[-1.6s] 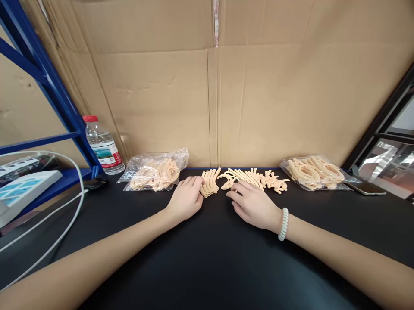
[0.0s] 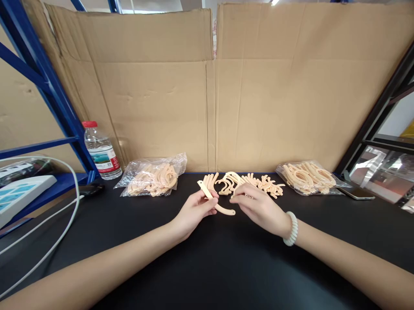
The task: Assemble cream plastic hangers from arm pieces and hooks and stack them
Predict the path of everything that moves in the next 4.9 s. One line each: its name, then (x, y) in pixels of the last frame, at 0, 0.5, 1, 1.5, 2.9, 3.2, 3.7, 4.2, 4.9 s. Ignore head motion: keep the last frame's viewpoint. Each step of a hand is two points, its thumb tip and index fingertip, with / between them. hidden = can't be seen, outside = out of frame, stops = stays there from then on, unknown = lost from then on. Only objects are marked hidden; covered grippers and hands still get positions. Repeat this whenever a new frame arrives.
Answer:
cream plastic hanger arm: (213, 203) (207, 208) (202, 208) (209, 208) (217, 209) (217, 209) (217, 207) (218, 206) (217, 203)
cream plastic hanger hook: (235, 197) (228, 203) (228, 206) (244, 193) (244, 191) (243, 191) (243, 192) stops
left hand: (221, 198)/(219, 198) (222, 198)/(211, 203) (220, 198)/(211, 207) (219, 212)/(219, 200) (226, 212)/(225, 213) (227, 212)/(224, 211) (230, 211)/(221, 206) (229, 208)/(221, 203) (235, 216)/(225, 212)
right hand: (239, 201)/(231, 206) (233, 232)/(234, 238) (230, 224)/(232, 221) (233, 212)/(235, 212) (234, 213)/(236, 213) (234, 212)/(237, 214) (233, 212)/(235, 214) (234, 209)/(233, 215) (240, 203)/(240, 200)

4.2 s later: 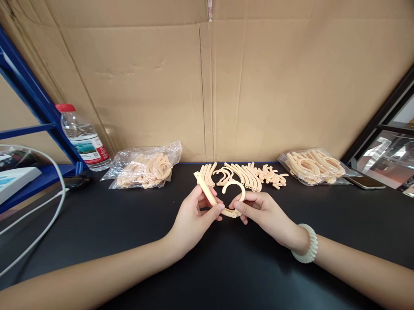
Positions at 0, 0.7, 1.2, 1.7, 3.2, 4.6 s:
cream plastic hanger arm: (213, 201) (212, 198) (206, 192) (205, 194) (204, 194) (207, 201)
cream plastic hanger hook: (243, 188) (239, 187) (238, 185) (248, 191) (230, 184) (225, 204)
cream plastic hanger arm: (238, 173) (238, 173) (239, 174) (243, 178) (240, 178) (247, 199)
left hand: (226, 204)/(217, 197) (233, 212)/(221, 208) (228, 206)/(217, 203) (226, 205)/(215, 201) (230, 207)/(219, 199) (234, 219)/(230, 220)
right hand: (232, 204)/(231, 211) (238, 197)/(238, 194) (246, 189)/(238, 183) (245, 193)/(239, 197) (247, 186)/(246, 182) (233, 215)/(232, 217)

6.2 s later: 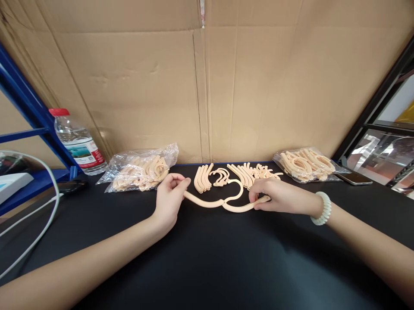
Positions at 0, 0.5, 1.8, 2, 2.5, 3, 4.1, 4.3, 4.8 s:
cream plastic hanger hook: (241, 186) (240, 194) (227, 191) stops
cream plastic hanger hook: (227, 173) (227, 173) (227, 173) (227, 173) (227, 173) (227, 173) (224, 172) (224, 172) (231, 162)
left hand: (191, 178)/(185, 182) (213, 210)/(214, 209) (225, 244)/(232, 251) (225, 242)/(232, 250) (225, 242)/(233, 251) (222, 232)/(228, 241) (188, 185)/(196, 185) stops
right hand: (257, 205)/(256, 207) (264, 206)/(262, 210) (243, 257)/(249, 255) (243, 253)/(251, 251) (240, 253)/(252, 249) (237, 246)/(249, 247) (227, 186)/(226, 183) (226, 185)/(226, 183) (230, 162)/(231, 163)

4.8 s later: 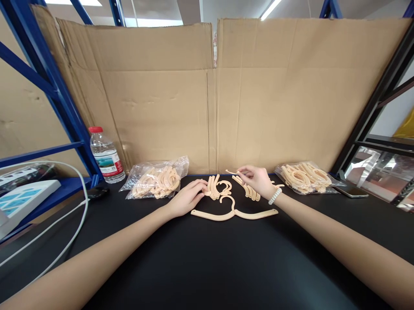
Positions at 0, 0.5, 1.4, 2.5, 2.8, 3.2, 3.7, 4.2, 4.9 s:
cream plastic hanger arm: (204, 190) (211, 191) (228, 207) (227, 207) (227, 207) (227, 209) (228, 211) (221, 206) (213, 204)
cream plastic hanger hook: (238, 173) (247, 185) (260, 182) (254, 188) (254, 187) (254, 188) (253, 190) (254, 192) (237, 192)
left hand: (203, 193)/(208, 195) (214, 194)/(218, 193) (233, 208)/(215, 201) (229, 206)/(228, 203) (228, 205)/(228, 203) (229, 211)/(231, 209) (231, 214)/(234, 212) (227, 204)/(223, 202) (242, 214)/(240, 214)
right hand: (238, 173)/(238, 174) (250, 183)/(249, 184) (251, 203)/(252, 201) (246, 206)/(246, 210) (246, 205)/(246, 210) (246, 206)/(247, 212) (244, 207)/(247, 213) (243, 209)/(242, 212) (255, 188)/(251, 189)

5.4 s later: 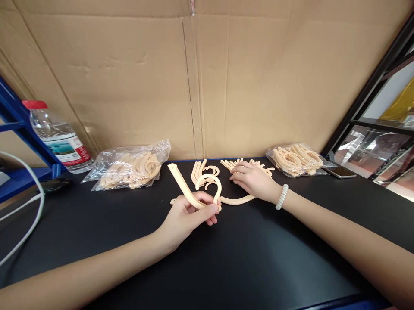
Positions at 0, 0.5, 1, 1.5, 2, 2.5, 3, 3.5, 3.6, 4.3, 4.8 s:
cream plastic hanger hook: (218, 183) (216, 184) (214, 190) (212, 194) (212, 198) (213, 201) (213, 201) (211, 201) (211, 201) (211, 189) (217, 182)
cream plastic hanger arm: (232, 170) (239, 167) (230, 176) (233, 173) (239, 182) (237, 184) (238, 187) (236, 189) (234, 190) (218, 188) (224, 183)
left hand: (222, 206)/(219, 211) (219, 204)/(216, 204) (217, 206)/(213, 205) (219, 208)/(216, 206) (222, 211)/(220, 211) (223, 214)/(220, 213) (222, 215)/(219, 214) (222, 214)/(219, 215) (221, 214)/(218, 214) (220, 210)/(214, 209) (222, 208)/(215, 208)
right hand: (235, 180)/(230, 182) (246, 161)/(237, 163) (235, 184)/(233, 174) (228, 198)/(227, 192) (223, 204)/(222, 199) (222, 207)/(220, 204) (221, 209)/(218, 205) (221, 209)/(218, 205) (221, 211)/(220, 208) (217, 213)/(219, 209) (222, 203)/(223, 199)

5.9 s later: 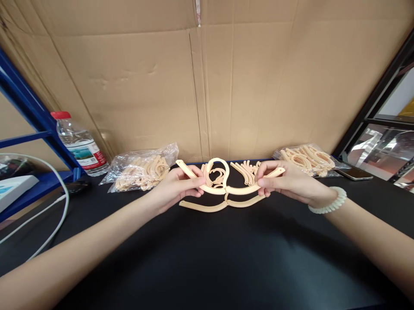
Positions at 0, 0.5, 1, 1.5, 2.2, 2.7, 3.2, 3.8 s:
cream plastic hanger arm: (199, 183) (203, 208) (205, 216) (208, 206) stops
cream plastic hanger hook: (226, 165) (236, 182) (235, 189) (237, 186) (235, 182) stops
cream plastic hanger arm: (255, 187) (257, 211) (255, 211) (254, 207) (253, 201) stops
left hand: (209, 180)/(203, 182) (202, 209)/(198, 206) (202, 217)/(200, 219) (205, 207)/(207, 207) (204, 197)/(204, 197) (195, 178)/(194, 184) (197, 181)/(194, 181) (197, 182)/(194, 182)
right hand: (257, 184)/(261, 183) (266, 215)/(268, 210) (260, 209)/(262, 210) (263, 204)/(266, 205) (263, 198)/(258, 197) (246, 222)/(247, 226) (248, 226)/(248, 230) (239, 236)/(244, 244)

